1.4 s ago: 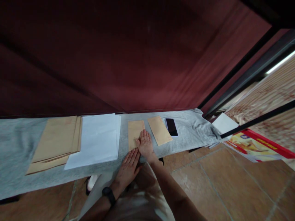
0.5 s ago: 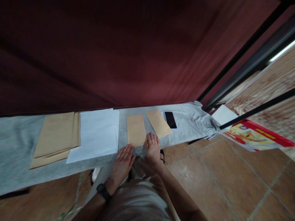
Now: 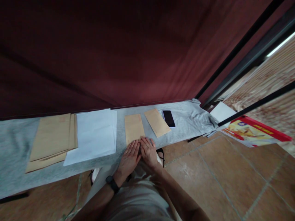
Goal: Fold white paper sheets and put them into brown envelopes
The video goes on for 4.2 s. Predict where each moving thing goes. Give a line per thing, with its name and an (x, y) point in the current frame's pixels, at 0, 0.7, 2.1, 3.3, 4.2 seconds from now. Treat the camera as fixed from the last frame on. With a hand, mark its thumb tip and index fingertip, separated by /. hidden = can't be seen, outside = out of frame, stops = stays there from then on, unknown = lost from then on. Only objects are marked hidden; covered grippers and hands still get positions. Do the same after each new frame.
brown envelope: (135, 128) (135, 129) (128, 128) stops
left hand: (139, 155)/(140, 144) (133, 150)/(134, 145) (133, 146)/(136, 148) (133, 154)/(128, 144) (137, 152)/(134, 141)
right hand: (142, 147)/(140, 140) (145, 147)/(143, 140) (142, 140)/(140, 137) (139, 149)/(138, 141) (160, 135)/(156, 130)

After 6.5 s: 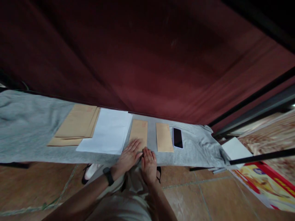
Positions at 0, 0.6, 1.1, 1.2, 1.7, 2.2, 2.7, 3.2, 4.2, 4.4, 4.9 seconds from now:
left hand: (140, 154)/(141, 143) (145, 131)/(147, 126) (146, 133)/(148, 128) (146, 136)/(148, 130) (137, 157)/(142, 148) (136, 159)/(142, 149) (135, 161)/(142, 150) (131, 163)/(142, 149) (134, 163)/(139, 148) (130, 162)/(137, 149) (130, 163)/(137, 151)
right hand: (144, 159)/(143, 150) (144, 159)/(142, 149) (143, 159)/(142, 149) (144, 158)/(142, 149) (143, 158)/(142, 150) (142, 157)/(142, 149) (141, 159)/(143, 151) (142, 161)/(144, 151) (140, 160)/(140, 150) (136, 161)/(136, 150) (135, 162)/(137, 151)

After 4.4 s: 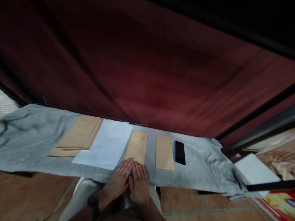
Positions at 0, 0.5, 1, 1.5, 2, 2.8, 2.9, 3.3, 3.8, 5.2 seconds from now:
left hand: (126, 178)/(135, 163) (126, 180)/(135, 166) (126, 180)/(136, 167) (128, 170)/(135, 164) (143, 154)/(146, 146) (138, 169)/(142, 157) (134, 177)/(137, 163) (130, 173)/(132, 162) (130, 159)/(127, 153) (140, 164)/(134, 166)
right hand: (132, 178)/(133, 165) (131, 179)/(135, 166) (132, 178)/(136, 166) (130, 179)/(133, 166) (130, 179)/(134, 167) (133, 178)/(133, 167) (133, 178)/(134, 166) (133, 176)/(134, 165) (131, 175)/(135, 163) (141, 175)/(147, 162)

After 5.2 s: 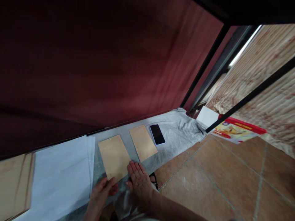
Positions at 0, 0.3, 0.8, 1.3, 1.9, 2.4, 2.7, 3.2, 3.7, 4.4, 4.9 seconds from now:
brown envelope: (115, 158) (121, 152) (142, 141) (142, 142) stops
left hand: (118, 177)/(115, 181) (124, 174)/(122, 174) (144, 156)/(141, 159) (144, 157)/(140, 156) (143, 160)/(137, 151) (142, 162)/(143, 157) (140, 164)/(143, 157) (138, 167)/(144, 158) (139, 167)/(143, 159) (127, 184)/(132, 173) (84, 209)/(71, 199)
right hand: (127, 183)/(128, 167) (138, 165)/(135, 162) (156, 150)/(153, 148) (157, 151)/(155, 149) (157, 151)/(155, 149) (157, 151)/(155, 150) (157, 152)/(155, 151) (157, 152)/(156, 151) (157, 152)/(157, 149) (142, 166)/(137, 163) (125, 181)/(115, 180)

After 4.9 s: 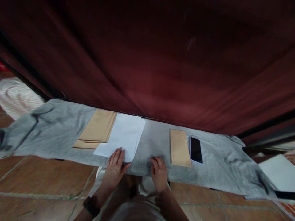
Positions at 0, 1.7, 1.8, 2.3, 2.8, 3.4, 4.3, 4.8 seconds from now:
white paper sheet: (122, 136) (123, 136) (123, 136) (123, 136) (128, 136) (147, 145) (152, 146) (152, 145)
left hand: (128, 163)/(125, 151) (129, 158)/(125, 149) (129, 158)/(124, 149) (129, 159)/(130, 148) (129, 160)/(132, 147) (125, 164)/(135, 153) (127, 166)/(141, 155) (140, 162)/(150, 155)
right hand: (155, 166)/(150, 160) (138, 144)/(136, 139) (138, 142)/(137, 138) (134, 145)/(135, 149) unknown

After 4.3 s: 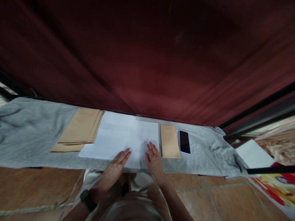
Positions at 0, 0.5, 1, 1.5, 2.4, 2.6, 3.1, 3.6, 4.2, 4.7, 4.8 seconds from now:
left hand: (117, 165)/(132, 152) (131, 160)/(141, 152) (147, 141)/(148, 135) (147, 130)/(148, 124) (130, 154)/(130, 144) (131, 157)/(132, 146) (139, 167)/(141, 153) (140, 167)/(141, 153) (133, 163)/(140, 156) (130, 161)/(143, 157) (131, 161)/(143, 155)
right hand: (147, 155)/(147, 145) (142, 153)/(142, 144) (141, 152)/(142, 143) (141, 152)/(143, 142) (144, 150)/(144, 141) (143, 148)/(143, 140) (140, 136)/(139, 130) (147, 128)/(149, 123) (148, 142)/(150, 135) stops

